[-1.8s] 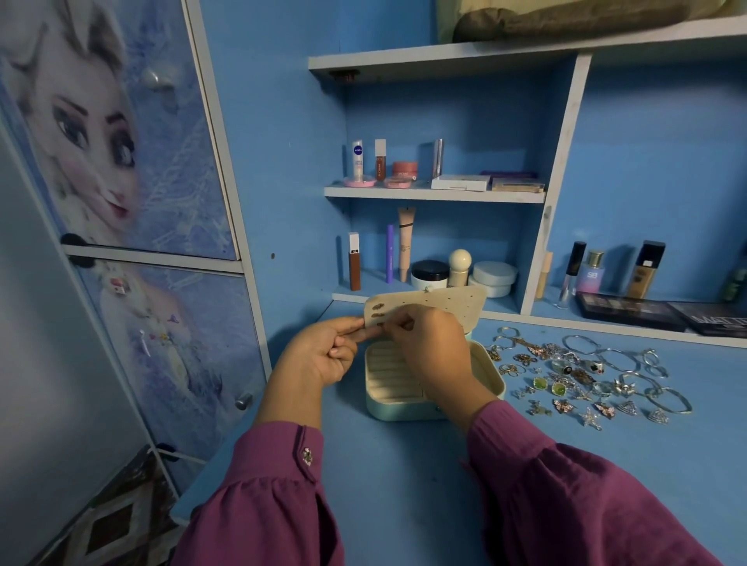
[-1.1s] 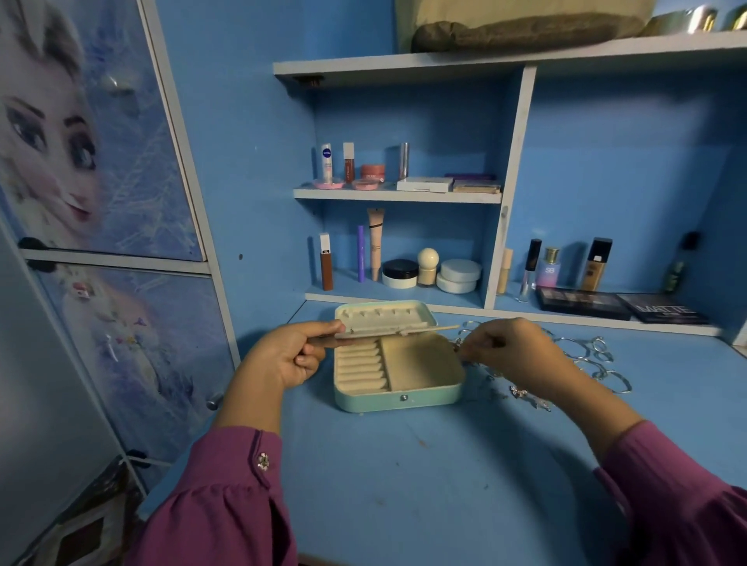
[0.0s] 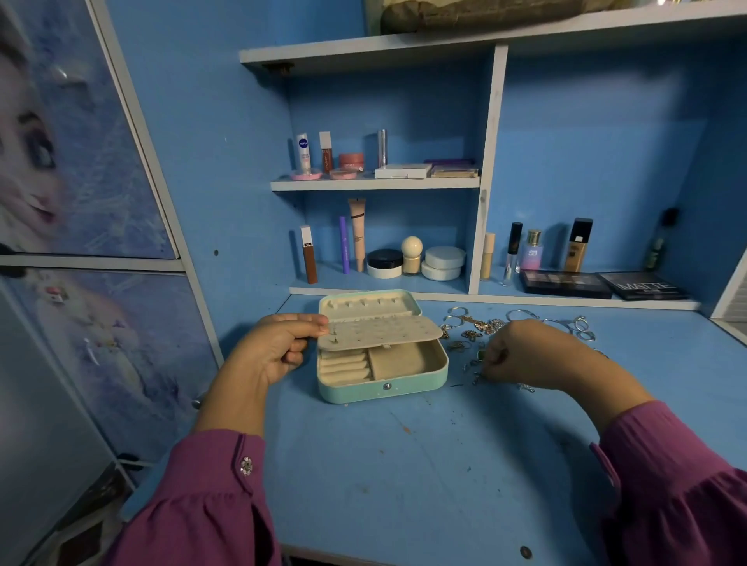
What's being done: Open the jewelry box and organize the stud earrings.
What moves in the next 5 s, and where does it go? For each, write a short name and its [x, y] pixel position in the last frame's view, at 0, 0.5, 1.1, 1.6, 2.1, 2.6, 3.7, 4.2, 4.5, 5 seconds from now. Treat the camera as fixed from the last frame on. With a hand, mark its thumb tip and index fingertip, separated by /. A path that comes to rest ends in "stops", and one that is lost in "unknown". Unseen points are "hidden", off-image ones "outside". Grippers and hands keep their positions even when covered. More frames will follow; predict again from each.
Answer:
right hand: [489, 368]/[495, 376] [486, 372]/[488, 377] [491, 370]/[501, 377] [457, 318]/[460, 326] [361, 312]/[366, 321] [335, 304]/[338, 312] [330, 303]/[337, 311] [333, 306]/[339, 313] [335, 309]/[339, 316] [339, 316]/[337, 319]

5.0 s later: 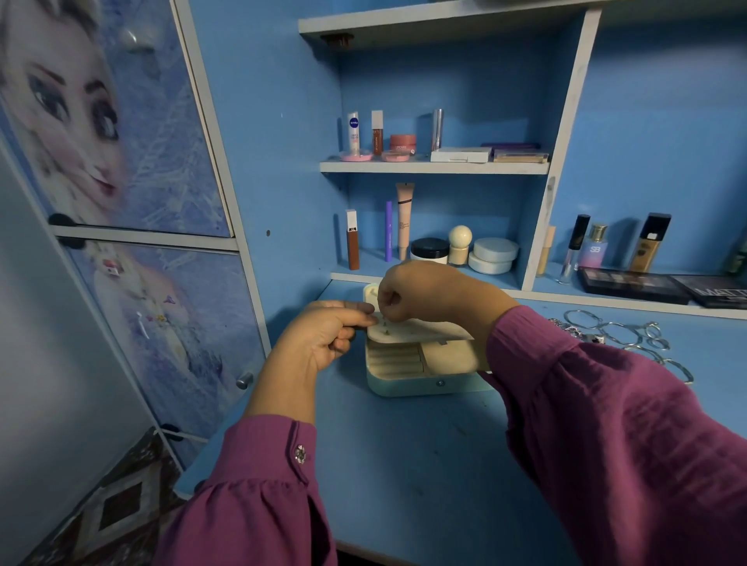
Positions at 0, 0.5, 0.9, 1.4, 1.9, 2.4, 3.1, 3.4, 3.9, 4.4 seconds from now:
mint green jewelry box with cream earring panel: [428, 345] [428, 347] [427, 346] [430, 341] [429, 331] [424, 327] stops
small silver stud earring: hidden hidden hidden hidden hidden hidden hidden hidden [484, 324] [389, 308]
left hand: [373, 326]/[373, 313] [372, 328]/[372, 313] [371, 328]/[371, 315] [375, 304]/[380, 306] [380, 289]/[378, 292] [378, 288]/[379, 288] [372, 298]/[378, 288] [372, 298]/[379, 288] [368, 304]/[373, 302] [369, 306]/[372, 307]
right hand: [388, 305]/[386, 308] [385, 307]/[385, 309] [384, 306]/[382, 308] [480, 263]/[483, 276] [499, 342]/[505, 354] [496, 352]/[497, 350] [533, 350]/[526, 347] [530, 358]/[522, 356] [488, 323]/[488, 331] [397, 304]/[392, 307]

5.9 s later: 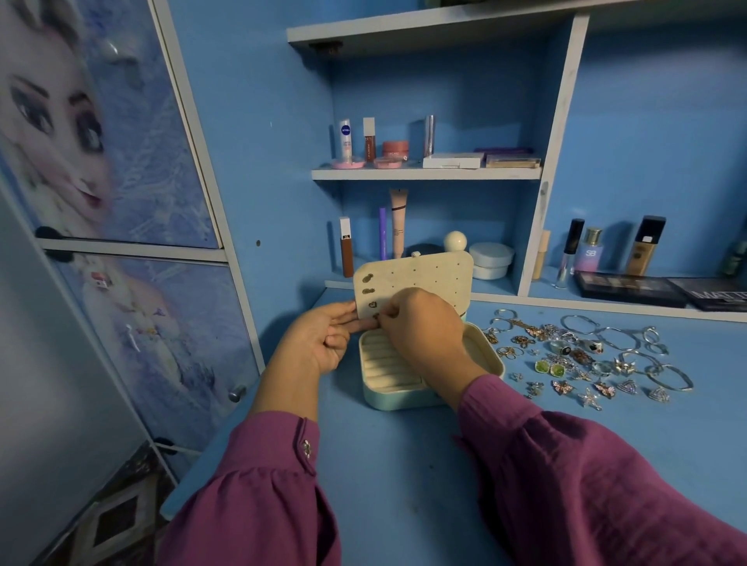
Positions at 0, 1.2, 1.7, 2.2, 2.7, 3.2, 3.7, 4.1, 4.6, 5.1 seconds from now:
left hand: [356, 308]/[368, 309] [361, 320]/[366, 319] [363, 333]/[369, 317] stops
right hand: [386, 305]/[392, 309] [509, 339]/[509, 345] [540, 388]/[539, 387] [537, 385]/[532, 384] [539, 384]/[539, 383] [541, 385]/[538, 383] [538, 376]/[540, 376] [529, 354]/[526, 352] [401, 308]/[404, 312] [374, 304]/[383, 308]

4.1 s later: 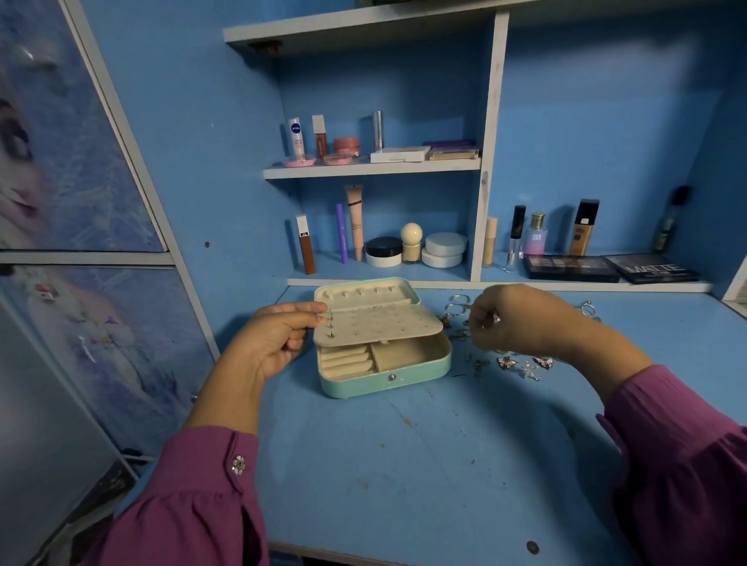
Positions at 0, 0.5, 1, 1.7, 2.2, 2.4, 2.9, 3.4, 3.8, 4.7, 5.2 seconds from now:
mint green jewelry box with cream earring panel: [379, 341] [382, 343] [376, 343] [377, 343] [378, 344] [377, 344] [377, 343] [376, 344] [377, 343] [382, 339] [377, 324]
left hand: [321, 326]/[327, 311] [323, 328]/[328, 311] [322, 329]/[326, 313] [323, 329]/[326, 312] [325, 328]/[327, 312] [324, 329]/[325, 313] [323, 329]/[326, 313] [323, 329]/[325, 311] [324, 329]/[325, 313] [324, 322]/[328, 312] [327, 298]/[328, 299]
right hand: [473, 334]/[471, 332] [354, 299]/[357, 303] [330, 297]/[337, 301] [327, 297]/[337, 296] [329, 298]/[338, 299] [326, 298]/[334, 301] [325, 302]/[333, 304] [327, 305]/[332, 306] [329, 302]/[330, 303] [419, 251]/[422, 263] [434, 330]/[435, 331]

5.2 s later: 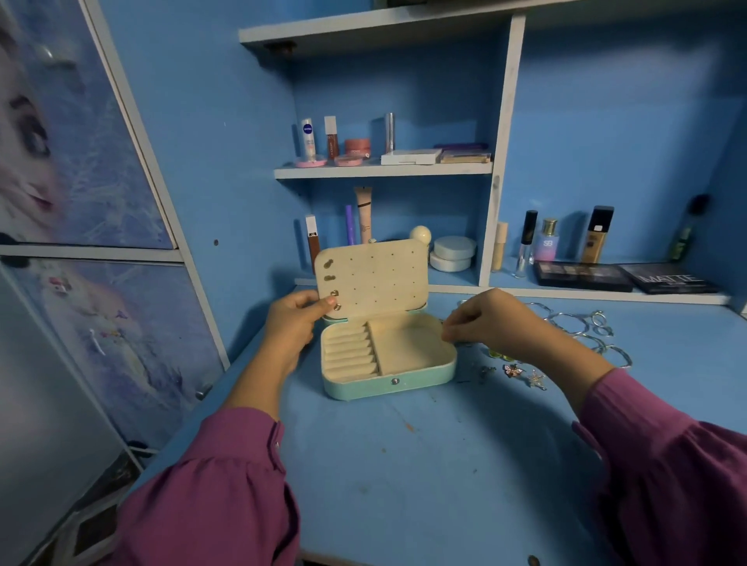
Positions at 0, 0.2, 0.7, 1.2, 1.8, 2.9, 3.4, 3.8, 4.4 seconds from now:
tiny metal stud earring: hidden hidden hidden hidden hidden hidden [473, 364] [441, 311] [360, 265]
left hand: [333, 299]/[334, 300] [334, 291]/[334, 294] [336, 294]/[337, 293] [331, 298]/[335, 293] [331, 298]/[335, 295] [331, 298]/[334, 295] [332, 297]/[335, 295] [333, 296]/[334, 292] [325, 278]/[326, 278]
right hand: [439, 335]/[441, 336] [443, 340]/[443, 335] [443, 341]/[442, 335] [487, 337]/[485, 335] [507, 365]/[516, 362] [505, 355]/[506, 354] [473, 354]/[468, 354] [446, 314]/[441, 313] [368, 267]/[360, 262]

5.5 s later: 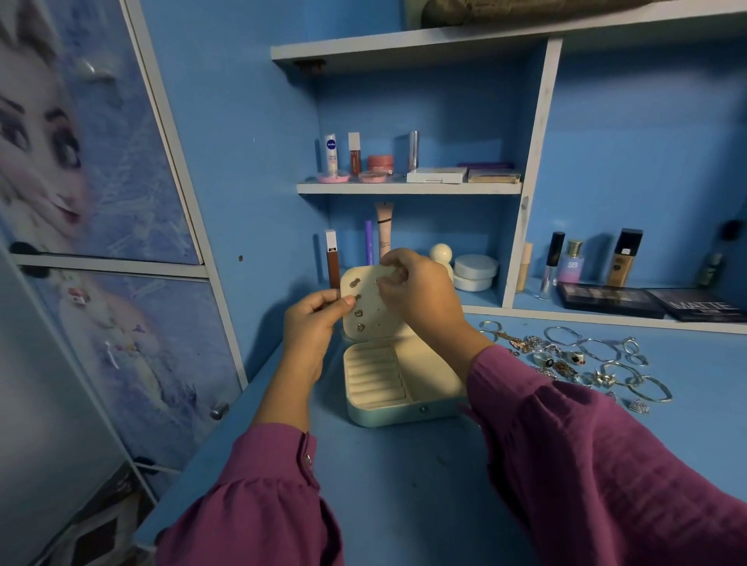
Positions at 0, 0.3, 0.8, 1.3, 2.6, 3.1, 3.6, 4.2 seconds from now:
mint green jewelry box with cream earring panel: [403, 351] [406, 356] [405, 369] [408, 370] stops
left hand: [352, 300]/[351, 296] [350, 303]/[358, 291] [367, 320]/[377, 328] [377, 345]/[382, 343] [375, 376]/[385, 363] stops
right hand: [386, 273]/[384, 256] [388, 281]/[391, 267] [394, 328]/[405, 326] [402, 342]/[412, 347] [485, 357]/[486, 363] [518, 418]/[513, 414] [511, 411]/[507, 409] [479, 355]/[475, 353]

